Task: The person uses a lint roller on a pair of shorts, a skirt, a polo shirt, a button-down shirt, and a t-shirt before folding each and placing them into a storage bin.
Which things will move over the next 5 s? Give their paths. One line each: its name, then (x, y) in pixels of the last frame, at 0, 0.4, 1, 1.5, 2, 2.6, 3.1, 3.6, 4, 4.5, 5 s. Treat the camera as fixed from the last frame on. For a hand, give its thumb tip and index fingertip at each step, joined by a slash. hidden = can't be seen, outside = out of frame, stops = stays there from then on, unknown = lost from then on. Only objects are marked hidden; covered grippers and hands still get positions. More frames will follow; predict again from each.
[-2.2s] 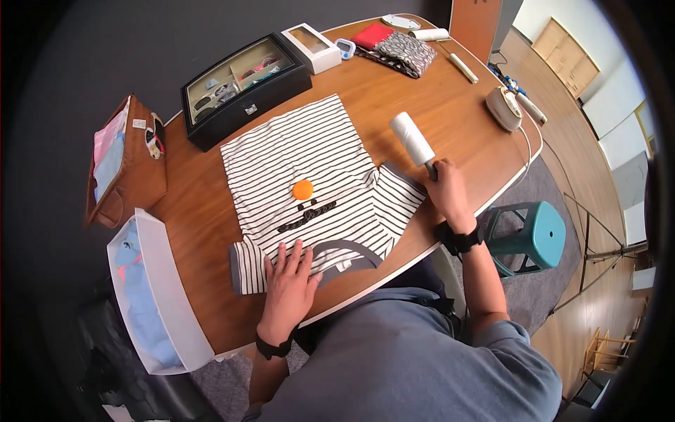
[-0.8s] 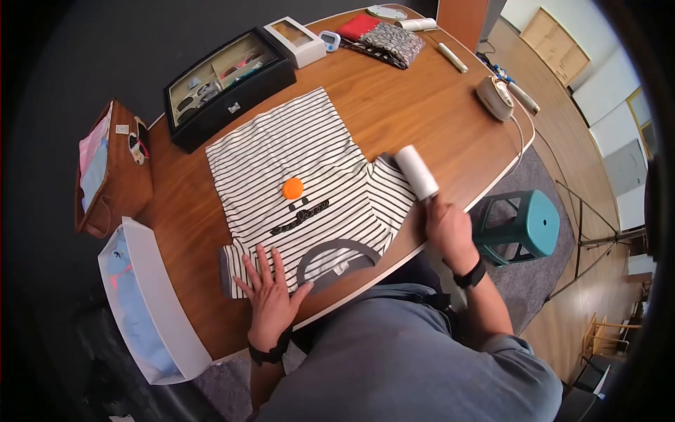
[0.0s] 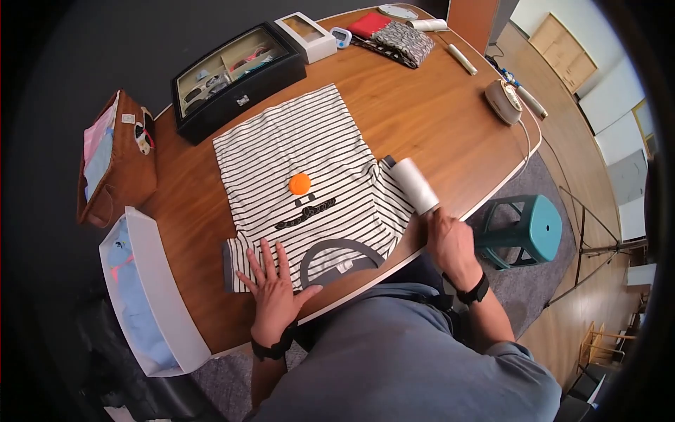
lint roller with gray handle: (420, 193) (399, 217) (325, 214) (384, 127) (310, 186) (326, 186) (351, 156) (346, 132) (358, 98) (371, 93) (319, 97)
right hand: (429, 217)/(438, 222) (415, 239)/(424, 238) (356, 227)/(363, 221) (400, 146)/(410, 150) (334, 193)/(347, 185) (348, 199)/(361, 200) (363, 173)/(376, 182) (370, 143)/(377, 143) (377, 115)/(386, 113) (386, 108)/(395, 109) (342, 110)/(347, 111)

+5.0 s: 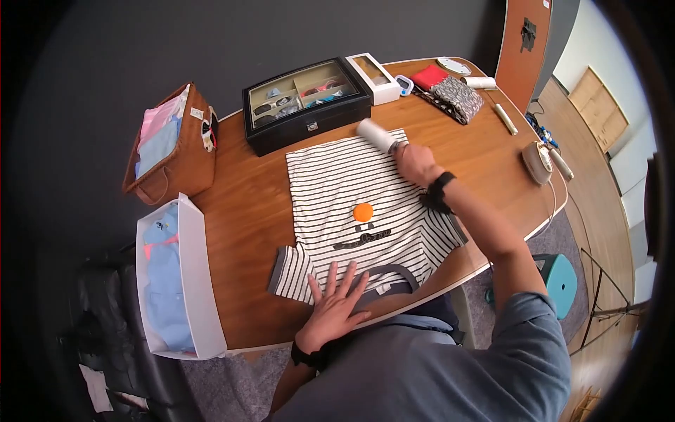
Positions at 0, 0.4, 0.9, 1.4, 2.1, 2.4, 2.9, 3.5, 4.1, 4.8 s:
lint roller with gray handle: (382, 139) (351, 170) (361, 137) (325, 147) (303, 165) (312, 243) (296, 171) (323, 199) (308, 315) (331, 324)
right hand: (401, 155)/(404, 156) (379, 180)/(384, 176) (375, 147)/(384, 149) (341, 156)/(349, 151) (328, 174)/(333, 166) (334, 237)/(337, 224) (314, 175)/(324, 168) (332, 206)/(344, 201) (341, 306)/(339, 298) (360, 308)/(360, 299)

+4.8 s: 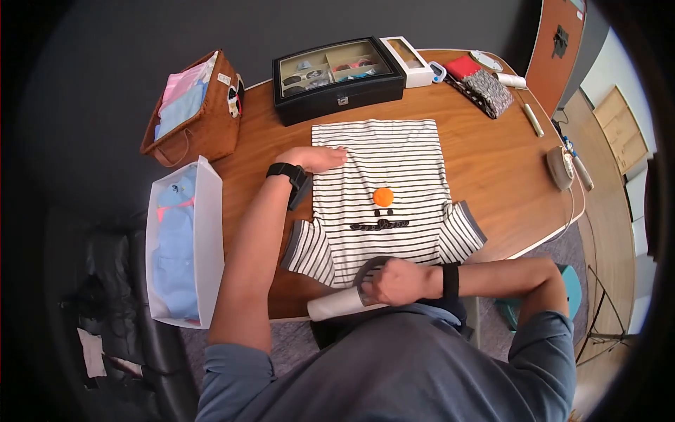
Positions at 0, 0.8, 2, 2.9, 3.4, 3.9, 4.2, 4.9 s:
lint roller with gray handle: (344, 303) (375, 237) (377, 128) (402, 189) (383, 234) (464, 204) (415, 252) (443, 253)
left hand: (348, 159)/(345, 152) (344, 162)/(344, 153) (344, 280)/(308, 248) unknown
right hand: (375, 289)/(375, 280) (400, 254)/(406, 246) (397, 142)/(403, 142) (424, 207)/(434, 208) (401, 263)/(415, 261) (465, 237)/(472, 245) (430, 277)/(440, 278) (451, 279)/(461, 282)

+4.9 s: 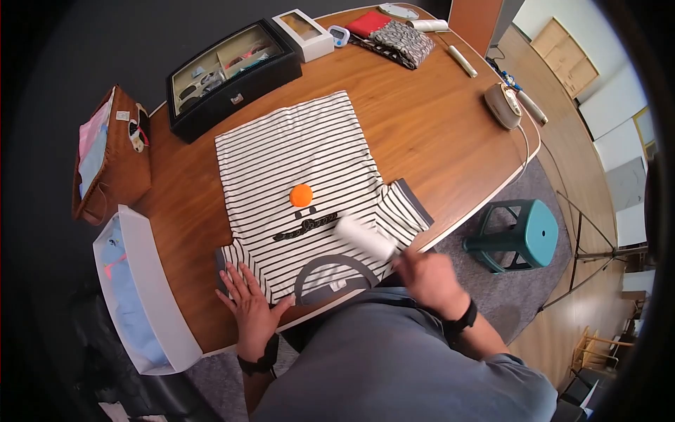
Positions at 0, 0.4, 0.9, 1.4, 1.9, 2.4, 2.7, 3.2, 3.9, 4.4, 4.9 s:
black-and-white striped t-shirt: (301, 194) (301, 194) (301, 194) (301, 194) (301, 194) (301, 194) (301, 194) (301, 194) (302, 196) (303, 197) (310, 218)
lint roller with gray handle: (373, 244) (344, 241) (396, 194) (365, 190) (308, 269) (388, 169) (372, 153) (449, 134) (468, 146) stops
left hand: (291, 299)/(240, 266) (290, 299)/(240, 264) (290, 299)/(240, 265) (292, 300)/(239, 264) (289, 301)/(239, 264) (290, 299)/(238, 263) (291, 300)/(237, 264) (253, 284)/(225, 270) (239, 274)/(230, 275) (280, 312)/(280, 282) (297, 323)/(298, 318)
right hand: (396, 263)/(409, 263) (381, 259)/(396, 259) (426, 216)/(438, 226) (401, 213)/(415, 221) (358, 284)/(376, 279) (416, 189)/(430, 197) (400, 170)/(415, 177) (448, 157)/(458, 156) (415, 216)/(415, 212) (405, 262)/(388, 244) (409, 275)/(396, 267)

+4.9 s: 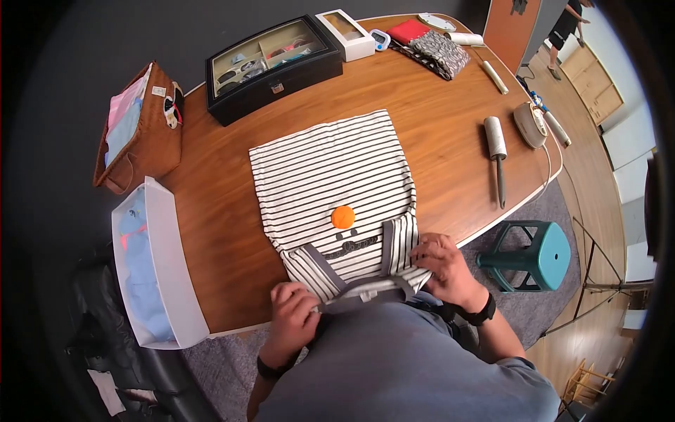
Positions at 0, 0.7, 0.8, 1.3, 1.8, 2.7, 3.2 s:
black-and-white striped t-shirt: (340, 211) (348, 215) (350, 214) (345, 212) (346, 209) (336, 250) (167, 274)
left hand: (315, 311)/(317, 306) (276, 194)/(272, 195) (278, 198)/(270, 193) (278, 194)/(276, 186) (283, 189)/(279, 177) (302, 235)/(296, 228) (119, 258)/(113, 247)
right hand: (430, 275)/(418, 266) (401, 167)/(405, 165) (404, 171)/(409, 164) (393, 177)/(399, 161) (403, 168)/(403, 157) (348, 199)/(343, 179) (351, 157)/(344, 160)

